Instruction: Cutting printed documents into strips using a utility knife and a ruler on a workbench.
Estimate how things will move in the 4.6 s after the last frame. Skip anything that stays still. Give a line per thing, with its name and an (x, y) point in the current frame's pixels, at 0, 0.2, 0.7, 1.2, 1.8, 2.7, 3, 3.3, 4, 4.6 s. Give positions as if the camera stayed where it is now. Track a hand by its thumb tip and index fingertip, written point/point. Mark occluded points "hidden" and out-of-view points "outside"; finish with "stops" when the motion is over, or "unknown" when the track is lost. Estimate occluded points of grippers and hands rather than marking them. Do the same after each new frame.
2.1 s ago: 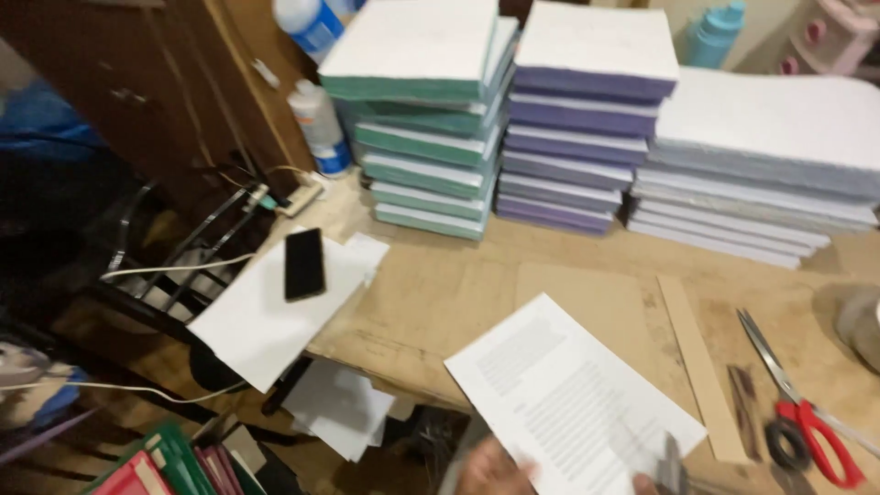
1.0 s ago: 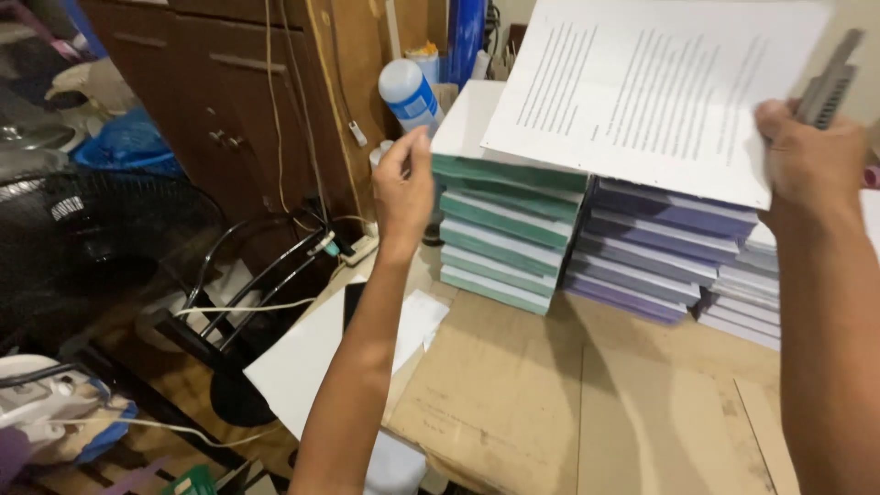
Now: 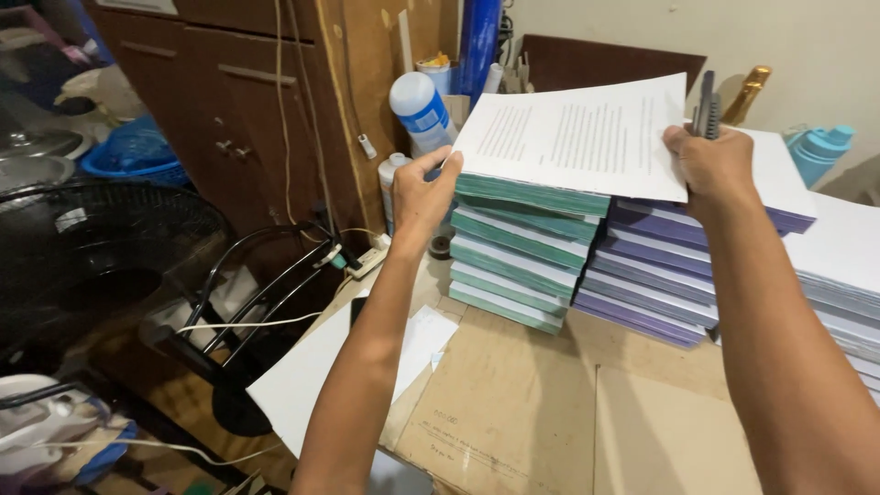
printed paper sheet: (577, 139) (577, 139) (569, 139) (567, 142) (566, 145) (640, 193) (651, 237) (576, 273) (502, 270) (500, 278)
black utility knife: (707, 110) (709, 113) (693, 119) (688, 124) (692, 125) (701, 298) (684, 381) (636, 426) (639, 275) (613, 267)
left hand: (457, 156)/(450, 149) (457, 158)/(448, 145) (456, 157)/(447, 149) (451, 161)/(444, 147) (415, 139)/(445, 150) (506, 213)/(474, 201) (507, 204)/(497, 199) (499, 223)/(499, 213) (448, 233)/(451, 224) (441, 228)/(445, 219)
right hand: (664, 131)/(671, 130) (667, 135)/(671, 132) (659, 137)/(662, 139) (657, 143)/(663, 141) (654, 143)/(663, 141) (655, 283)/(670, 297) (635, 347)/(658, 354) (597, 409)/(618, 426) (595, 256)/(607, 256) (569, 263)/(590, 251)

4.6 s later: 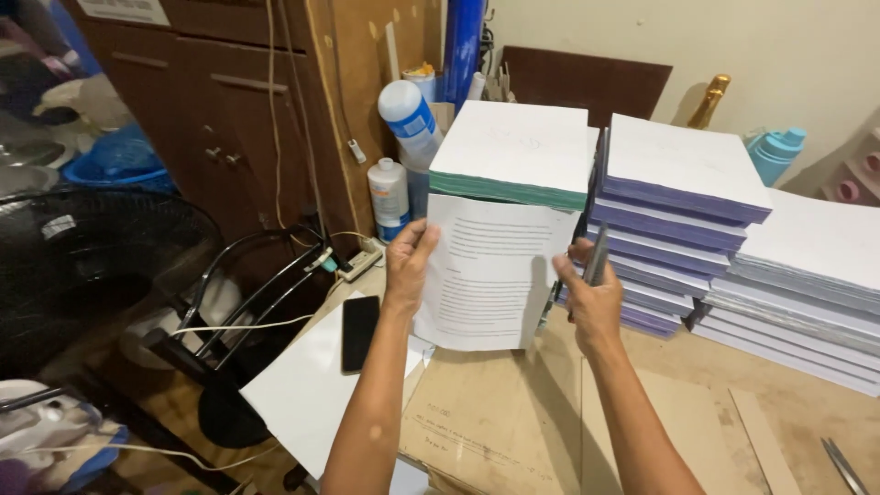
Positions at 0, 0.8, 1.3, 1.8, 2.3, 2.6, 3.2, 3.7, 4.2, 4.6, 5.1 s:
printed paper sheet: (492, 272) (508, 271) (508, 261) (502, 262) (503, 263) (505, 260) stops
black utility knife: (597, 258) (606, 261) (603, 256) (599, 253) (599, 253) (600, 253) (601, 253) (601, 256) (602, 252) (607, 236) (614, 209)
left hand: (436, 226)/(439, 217) (437, 209)/(417, 184) (437, 195)/(428, 179) (437, 193)/(427, 179) (432, 191)/(423, 182) (437, 187)/(425, 178) (433, 189)/(423, 179) (431, 189)/(420, 178) (434, 185)/(424, 175) stops
right hand: (557, 256)/(576, 245) (572, 254)/(571, 266) (570, 246)/(568, 257) (569, 244)/(564, 255) (570, 244)/(567, 257) (569, 246)/(566, 259) (573, 244)/(569, 256) (573, 247)/(567, 258) (575, 242)/(572, 254) (573, 227)/(572, 233) (591, 201)/(588, 210)

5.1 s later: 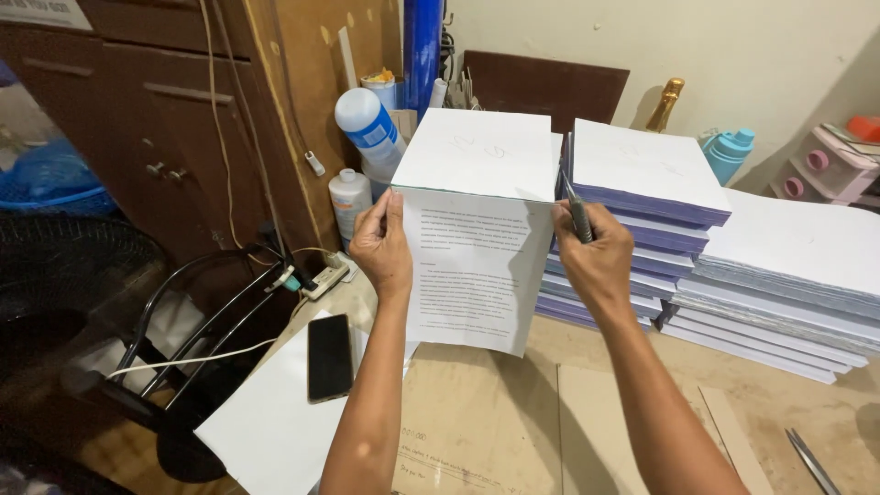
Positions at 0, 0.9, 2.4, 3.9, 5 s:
printed paper sheet: (470, 268) (469, 265) outside outside (589, 490)
black utility knife: (579, 217) (554, 199) outside outside outside
left hand: (398, 197)/(384, 188) (397, 195)/(387, 187) outside (550, 441)/(541, 422) (527, 422)/(517, 406)
right hand: (556, 210)/(553, 219) (556, 213)/(558, 207) outside outside outside

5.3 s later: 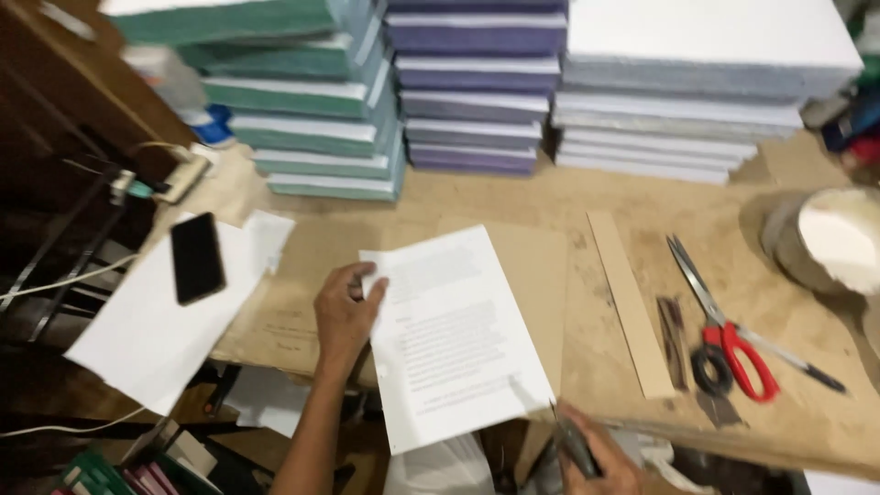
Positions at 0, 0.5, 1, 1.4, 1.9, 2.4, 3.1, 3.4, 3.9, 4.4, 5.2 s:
black utility knife: (575, 443) (592, 440) (669, 374) (650, 347) (687, 369) (528, 369) (511, 410) (506, 424) (505, 424) (536, 435) (527, 419)
cardboard strip ruler: (628, 302) (628, 302) (628, 302) (616, 286) (649, 325) (484, 319) (485, 309) (485, 321) (484, 319) (488, 305) (488, 306)
left hand: (381, 281)/(374, 267) (375, 279)/(368, 267) (424, 291)/(410, 263) (465, 328)/(450, 292) (444, 291)/(447, 280) (440, 289)/(452, 247) (461, 291)/(463, 253) (462, 290)/(465, 252) (462, 291)/(463, 253) (474, 307)/(465, 254) (478, 312)/(466, 256)
right hand: (565, 442)/(561, 400) (582, 450)/(578, 406) (650, 387)/(671, 356) (659, 377)/(658, 319) (675, 391)/(676, 362) (521, 372)/(514, 357) unknown

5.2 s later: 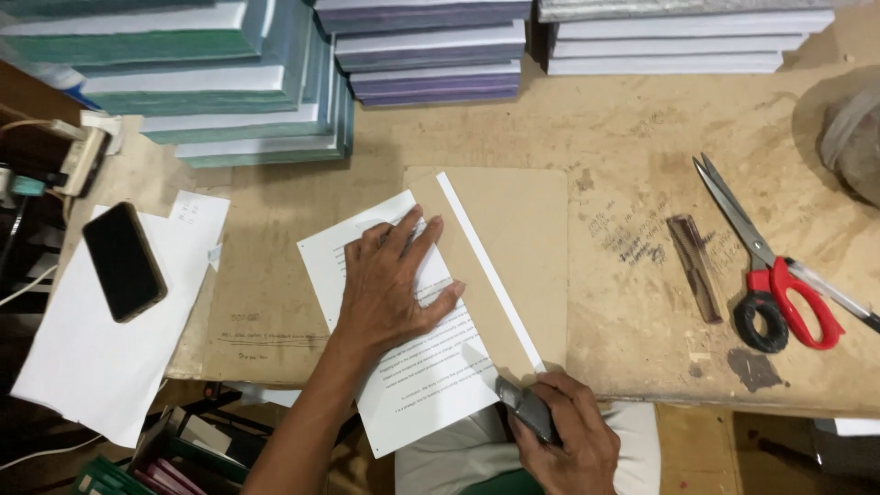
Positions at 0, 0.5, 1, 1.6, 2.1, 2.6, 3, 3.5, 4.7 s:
black utility knife: (528, 410) (734, 401) (719, 380) (706, 363) (664, 412) (563, 359) (566, 360) (567, 358) (456, 209)
left hand: (460, 292)/(438, 224) (470, 326)/(434, 222) (466, 344)/(428, 232) (469, 341)/(431, 227) (477, 350)/(436, 223) (473, 351)/(436, 225) (472, 348)/(435, 225) stops
right hand: (517, 408)/(534, 388) (695, 412)/(694, 401) unknown

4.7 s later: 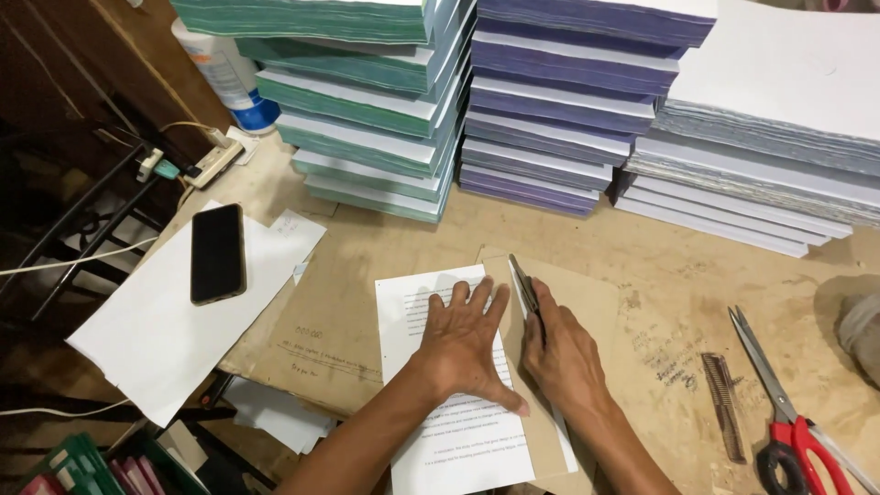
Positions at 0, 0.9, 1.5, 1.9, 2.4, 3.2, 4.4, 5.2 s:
black utility knife: (527, 293) (528, 317) (566, 439) outside outside (528, 290) (575, 457) (566, 334)
right hand: (533, 320)/(536, 277) (536, 340)/(534, 294) (572, 480)/(573, 415) outside outside (538, 318)/(535, 279) outside/(585, 441) (575, 367)/(569, 316)

